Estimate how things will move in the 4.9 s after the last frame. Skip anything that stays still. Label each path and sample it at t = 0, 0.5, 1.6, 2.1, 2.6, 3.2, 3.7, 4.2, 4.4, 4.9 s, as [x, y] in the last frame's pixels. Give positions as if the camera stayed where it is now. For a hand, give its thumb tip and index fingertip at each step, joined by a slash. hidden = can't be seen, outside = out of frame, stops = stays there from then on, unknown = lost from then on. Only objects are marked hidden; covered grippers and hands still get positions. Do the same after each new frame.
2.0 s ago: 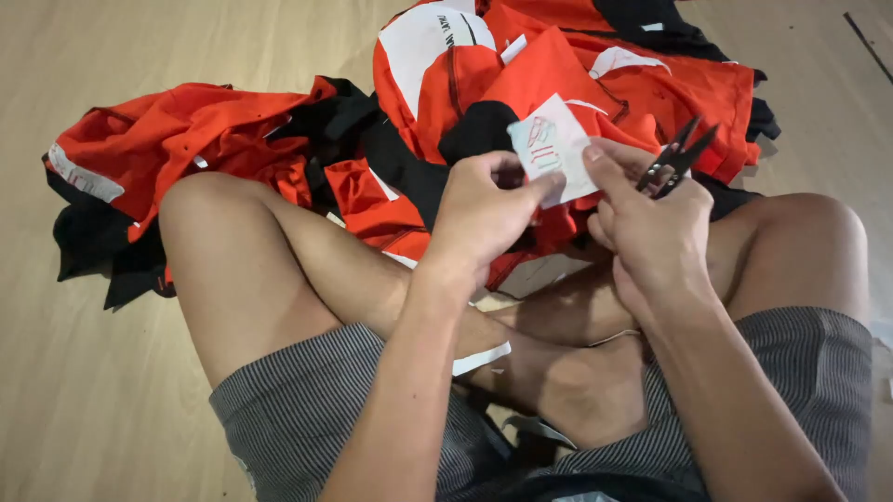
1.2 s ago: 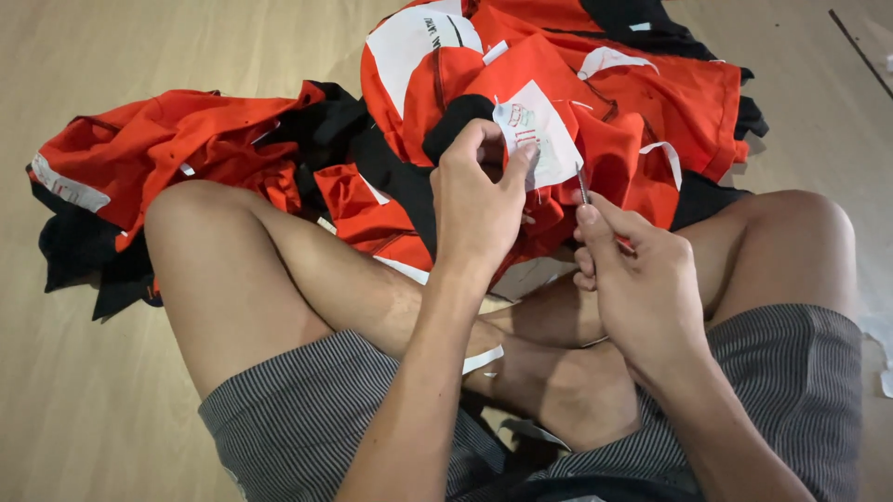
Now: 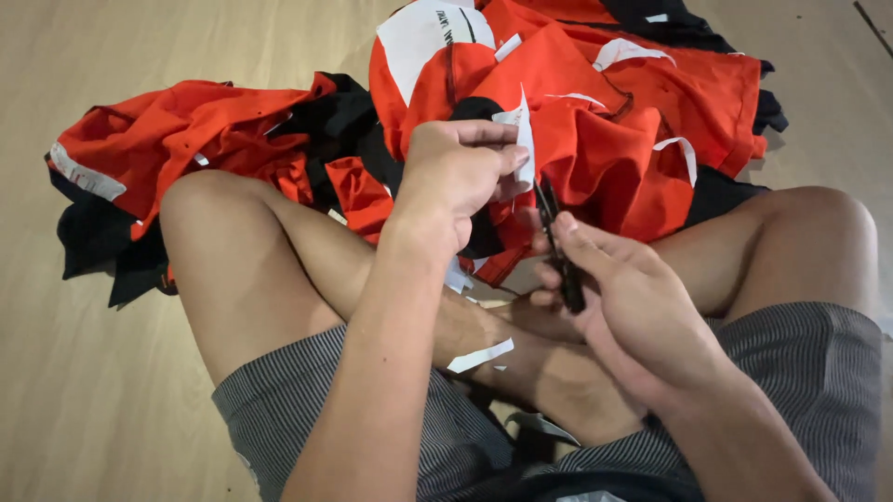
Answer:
black thread snips: [560, 245] [526, 248] [519, 237] [521, 234] [522, 225] [520, 231] [516, 230] [516, 231] [520, 222] [509, 226]
left hand: [517, 152]/[521, 139] [502, 173]/[504, 164] [503, 184]/[476, 164] [496, 188]/[496, 181] [495, 186]/[502, 179] [493, 184]/[501, 182] [496, 188]/[503, 187] [500, 194]/[495, 187] [502, 202]/[492, 191] [500, 199]/[501, 194]
right hand: [571, 221]/[535, 235] [544, 223]/[516, 243] [533, 219]/[505, 225] [534, 211]/[508, 214] [539, 215]/[514, 231] [534, 211]/[513, 224] [528, 210]/[502, 223] [522, 205]/[498, 217] [526, 200]/[501, 208] [524, 185]/[495, 202]

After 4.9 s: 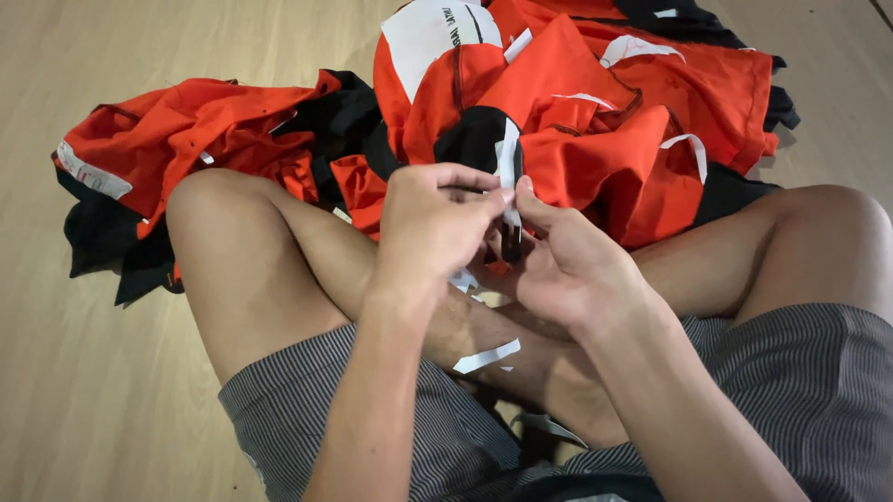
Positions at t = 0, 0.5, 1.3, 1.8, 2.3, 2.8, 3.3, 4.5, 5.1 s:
black thread snips: [512, 223] [526, 205] [517, 199] [515, 172] [569, 149] [597, 116] [579, 122] [556, 149] [552, 151]
left hand: [503, 196]/[504, 191] [492, 144]/[486, 179] [492, 165]/[502, 173] [491, 169]/[495, 188] [499, 182]/[490, 190] [508, 135]/[512, 123] [526, 150]/[524, 136] [526, 140]/[519, 124] [524, 146]/[516, 131]
right hand: [527, 182]/[498, 199] [530, 174]/[507, 190] [515, 171]/[502, 199] [534, 154]/[512, 172] [534, 167]/[535, 185] [570, 134]/[571, 136] [587, 105]/[553, 135] [562, 160]/[565, 137] [553, 159]/[555, 138]

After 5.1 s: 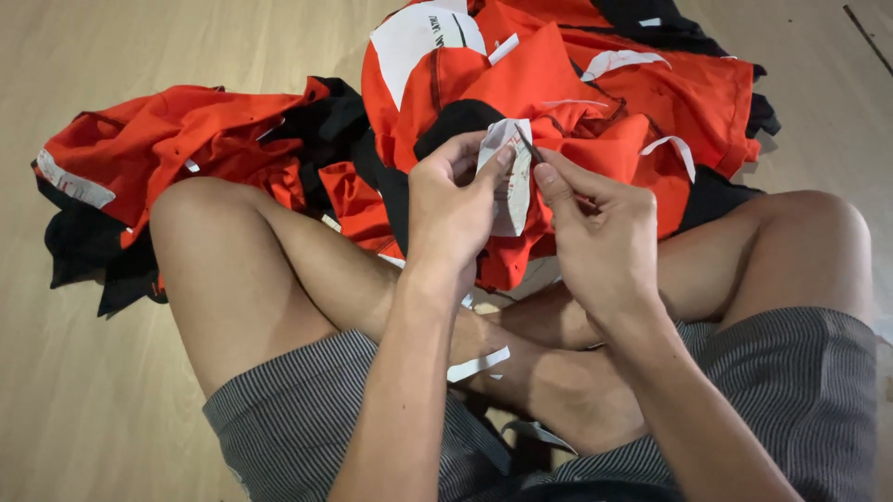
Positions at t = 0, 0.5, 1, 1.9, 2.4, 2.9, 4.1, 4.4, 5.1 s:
black thread snips: [540, 158] [540, 158] [543, 160] [569, 158] [585, 157] [559, 168] [566, 158] [562, 161] [626, 161]
left hand: [512, 153]/[505, 138] [511, 152]/[504, 139] [517, 157]/[510, 142] [492, 131]/[495, 128] [503, 132]/[495, 138] [515, 134]/[509, 151] [524, 133]/[515, 150] [524, 131]/[517, 147] [522, 127]/[509, 145]
right hand: [540, 166]/[543, 145] [542, 168]/[539, 147] [544, 166]/[547, 151] [606, 143]/[572, 154] [558, 172]/[549, 187] [558, 186]/[557, 166] [565, 170]/[562, 165] [561, 170]/[561, 167] [604, 154]/[592, 165]

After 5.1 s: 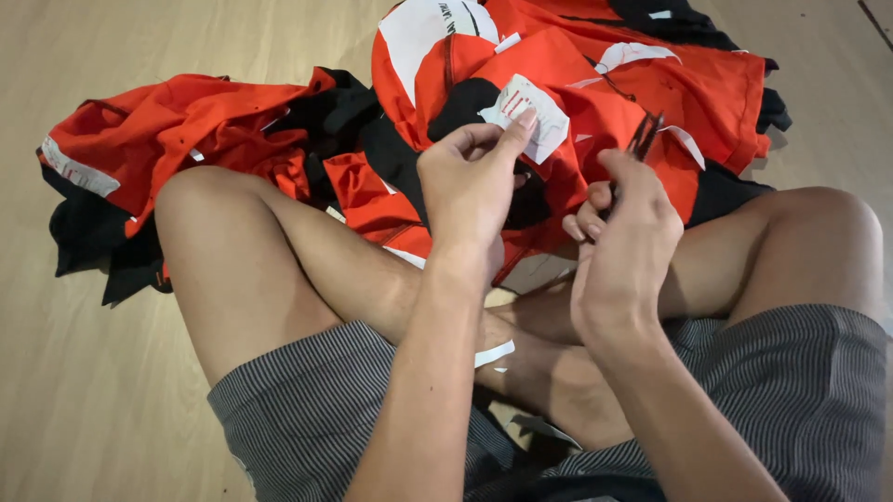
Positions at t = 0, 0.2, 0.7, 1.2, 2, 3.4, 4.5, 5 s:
black thread snips: [635, 156] [602, 145] [582, 157] [591, 169] [574, 173] [552, 218] [560, 208] [549, 201]
left hand: [528, 120]/[515, 138] [503, 128]/[498, 121] [501, 153]/[501, 177] [515, 125]/[515, 123] [497, 172]/[503, 180] [505, 168]/[511, 172] [504, 180]/[511, 180] [502, 193]/[509, 193]
right hand: [612, 148]/[600, 160] [560, 141]/[568, 162] [550, 164]/[538, 164] [545, 172]/[540, 177] [537, 182]/[534, 183] [560, 199]/[520, 222] [568, 205]/[537, 228] [558, 199]/[540, 227]

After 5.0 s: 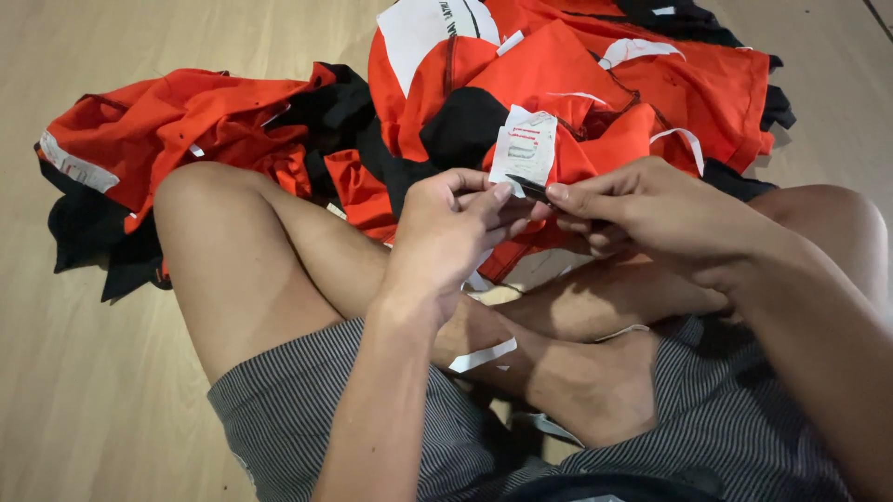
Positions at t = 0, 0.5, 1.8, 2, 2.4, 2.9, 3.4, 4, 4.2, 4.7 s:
black thread snips: [550, 197] [547, 200] [619, 145] [545, 209] [529, 234] [532, 217] [529, 217] [522, 223] [560, 229] [608, 154]
left hand: [501, 189]/[509, 189] [502, 196]/[507, 197] [492, 171]/[498, 168] [485, 178]/[495, 177] [484, 181]/[490, 176] [491, 186]/[464, 174] [493, 188]/[463, 176] [476, 189]/[473, 173] [456, 178]/[481, 164] [505, 201]/[509, 190]
right hand: [558, 195]/[540, 223] [555, 203]/[541, 231] [600, 145]/[629, 122] [559, 183]/[516, 207] [537, 213]/[500, 231] [541, 204]/[520, 215] [540, 205]/[520, 216] [538, 212]/[519, 234] [579, 213]/[530, 246] [578, 167]/[571, 184]

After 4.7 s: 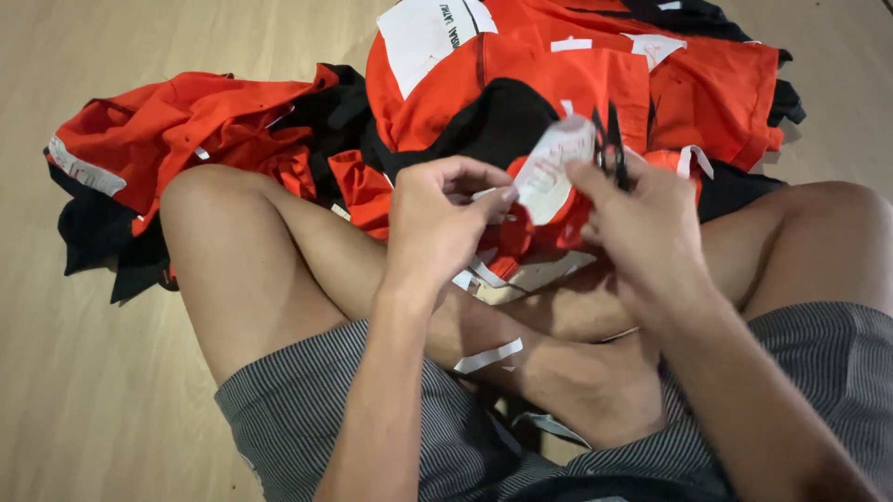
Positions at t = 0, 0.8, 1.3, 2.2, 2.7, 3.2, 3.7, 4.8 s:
black thread snips: [611, 153] [626, 174] [565, 217] [556, 198] [552, 190] [564, 171] [567, 163] [554, 184]
left hand: [507, 201]/[512, 190] [543, 154]/[546, 149] [535, 158]/[547, 158] [538, 151]/[546, 160] [538, 154]/[547, 160] [554, 151]/[562, 164] [565, 171]/[561, 189] [527, 129]/[539, 144]
right hand: [581, 167]/[574, 184] [647, 169]/[595, 173] [582, 201]/[551, 225] [575, 198]/[526, 207] [566, 190]/[524, 200] [577, 176]/[541, 179] [573, 184]/[537, 182] [561, 172]/[534, 193]

